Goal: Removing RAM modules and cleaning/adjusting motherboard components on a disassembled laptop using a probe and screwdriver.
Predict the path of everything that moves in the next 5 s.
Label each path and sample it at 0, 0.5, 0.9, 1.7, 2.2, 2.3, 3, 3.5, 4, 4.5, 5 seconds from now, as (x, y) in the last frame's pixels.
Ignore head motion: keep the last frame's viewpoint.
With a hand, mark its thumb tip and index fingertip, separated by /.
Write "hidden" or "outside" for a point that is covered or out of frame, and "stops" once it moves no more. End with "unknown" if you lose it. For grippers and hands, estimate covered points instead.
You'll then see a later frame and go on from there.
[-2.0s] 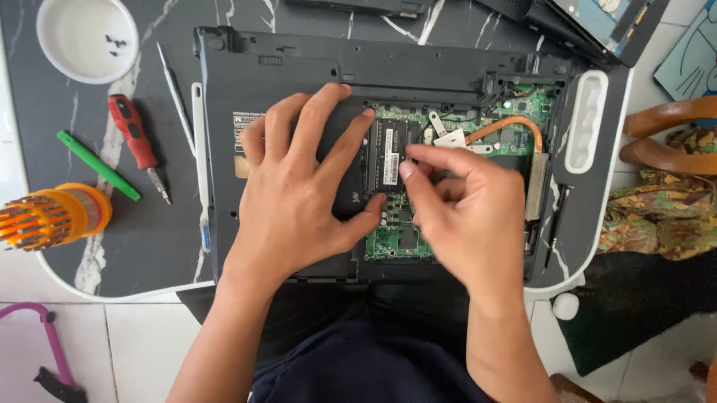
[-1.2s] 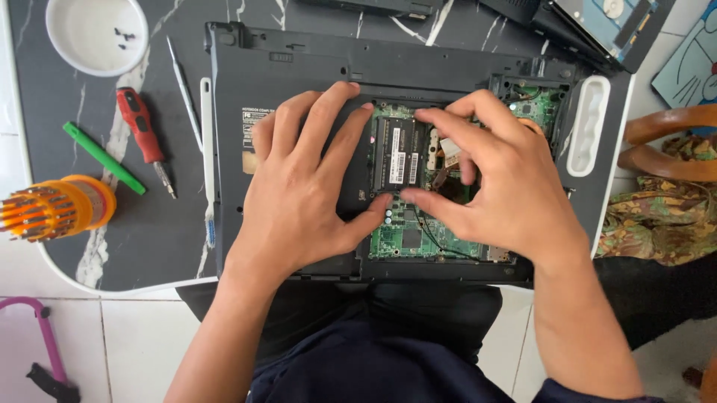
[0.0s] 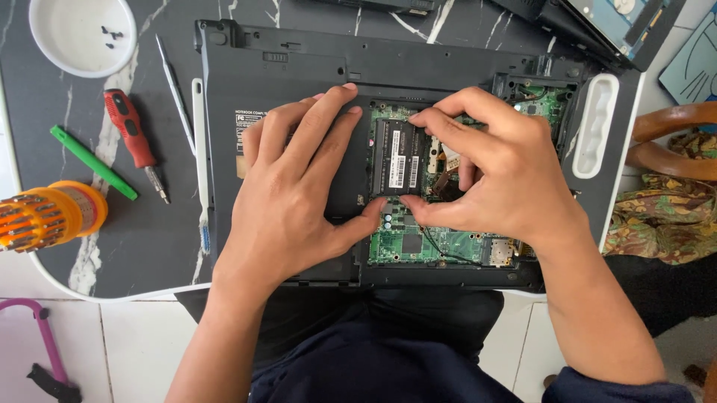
left hand: (379, 203)/(359, 113) (377, 201)/(358, 109) (375, 201)/(358, 115) (375, 203)/(363, 113) (373, 202)/(370, 118) (375, 207)/(370, 118) (373, 207)/(372, 122) stops
right hand: (418, 200)/(411, 125) (415, 201)/(411, 124) (418, 200)/(409, 125) (418, 202)/(409, 124) (414, 201)/(407, 125) (415, 199)/(408, 125) (410, 195)/(407, 124) (404, 189)/(408, 120) (401, 197)/(412, 116) stops

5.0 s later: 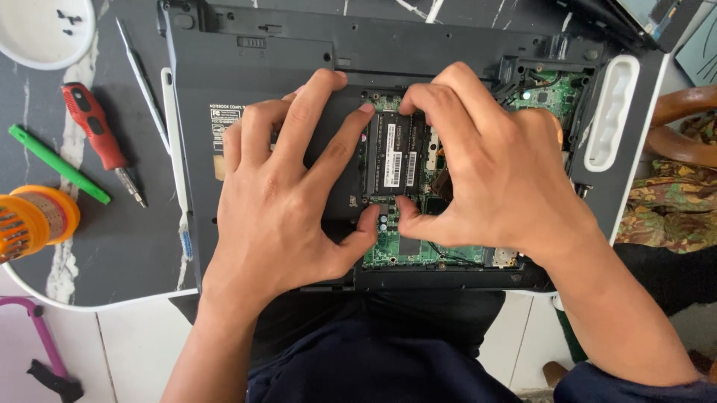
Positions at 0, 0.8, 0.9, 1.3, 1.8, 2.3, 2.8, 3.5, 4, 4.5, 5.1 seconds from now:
left hand: (374, 204)/(368, 113) (371, 205)/(368, 115) (370, 206)/(367, 113) (371, 207)/(368, 116) (373, 208)/(368, 116) (375, 207)/(371, 94) (376, 202)/(394, 111) (376, 199)/(382, 108) (374, 195)/(377, 109) stops
right hand: (405, 189)/(411, 103) (406, 192)/(409, 107) (407, 187)/(413, 104) (410, 194)/(412, 110) (409, 192)/(411, 111) (414, 201)/(422, 108) (414, 202)/(416, 111) (418, 206)/(427, 118) (413, 197)/(417, 122) (419, 208)/(416, 119) (427, 205)/(422, 118)

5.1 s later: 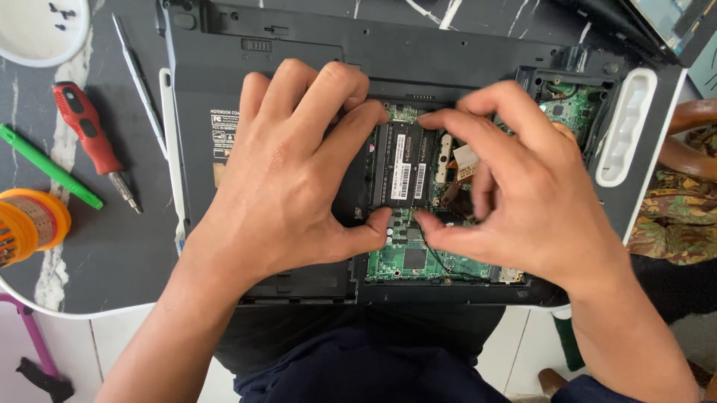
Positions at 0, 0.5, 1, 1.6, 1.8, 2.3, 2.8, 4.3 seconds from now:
left hand: (379, 205)/(381, 117) (380, 209)/(380, 124) (381, 208)/(382, 120) (379, 215)/(386, 109) (381, 214)/(388, 111) (384, 213)/(391, 110) (381, 220)/(394, 108) (388, 220)/(422, 174)
right hand: (430, 217)/(429, 128) (441, 210)/(441, 131) (436, 208)/(440, 129) (408, 195)/(421, 114) (407, 201)/(422, 115) (403, 193)/(423, 121) (410, 206)/(421, 117) (433, 222)/(448, 129)

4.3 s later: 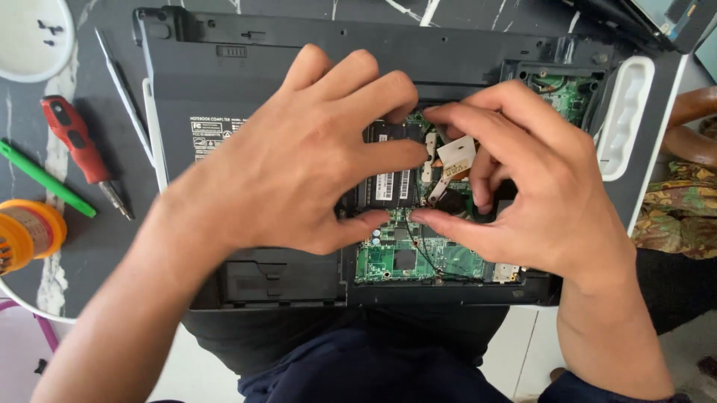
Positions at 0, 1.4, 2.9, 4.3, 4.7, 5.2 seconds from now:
left hand: (375, 214)/(406, 165) (363, 210)/(368, 108) (338, 227)/(320, 104) (384, 218)/(395, 111) (389, 209)/(408, 116) (391, 211)/(410, 116)
right hand: (423, 216)/(432, 120) (401, 202)/(404, 111) (398, 200)/(402, 116) (492, 196)/(493, 165) (467, 212)/(475, 188) (469, 212)/(476, 188)

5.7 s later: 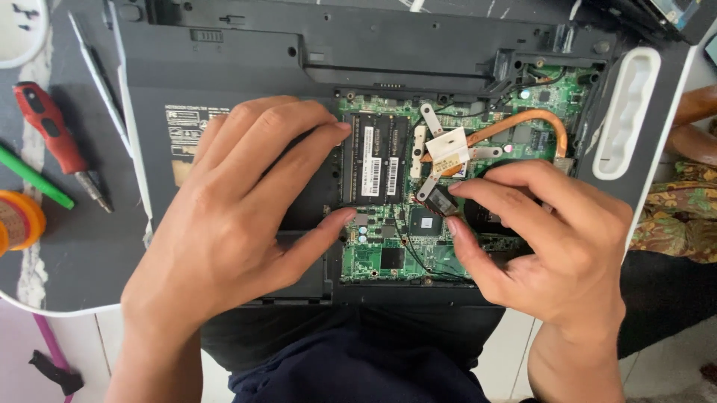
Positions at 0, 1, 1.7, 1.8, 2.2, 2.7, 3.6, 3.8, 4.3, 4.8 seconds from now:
thin silver metal probe: (99, 81) (99, 81) (99, 81) (99, 81) (99, 81) (99, 81) (99, 81) (94, 77) (442, 135) (559, 39)
left hand: (350, 214)/(344, 134) (347, 223)/(332, 124) (364, 218)/(344, 106) (364, 216)/(344, 108) (353, 223)/(338, 103) (345, 229)/(340, 110) (74, 110)/(86, 140) (93, 101)/(88, 102) (396, 181)/(411, 167) (377, 225)/(364, 86)
right hand: (459, 216)/(463, 188) (443, 174)/(435, 162) (436, 176)/(428, 157) (431, 175)/(426, 158) (428, 179)/(424, 153) (424, 187)/(423, 135) (427, 171)/(422, 138) (426, 173)/(420, 139) (463, 172)/(444, 110) (531, 47)/(588, 16)

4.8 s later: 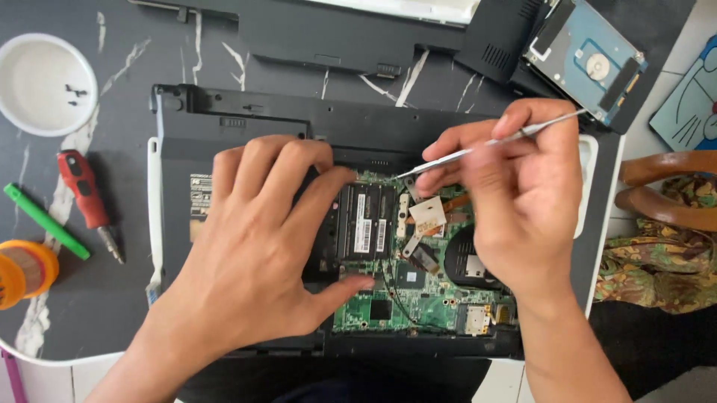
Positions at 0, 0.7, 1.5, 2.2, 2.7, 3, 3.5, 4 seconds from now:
thin silver metal probe: (491, 143) (470, 164) (462, 171) (467, 170) (439, 229) (437, 227) (435, 230) (492, 197)
left hand: (360, 283)/(348, 173) (359, 272)/(342, 184) (368, 271)/(339, 180) (366, 272)/(342, 184) (359, 281)/(342, 184) (352, 286)/(358, 189) (341, 273)/(361, 193) (360, 278)/(366, 187)
right hand: (471, 150)/(507, 131) (419, 181)/(481, 159) (415, 175)/(475, 168) (415, 182)/(479, 164) (390, 250)/(437, 234) (390, 249)/(431, 233) (393, 251)/(428, 238) (456, 210)/(500, 182)

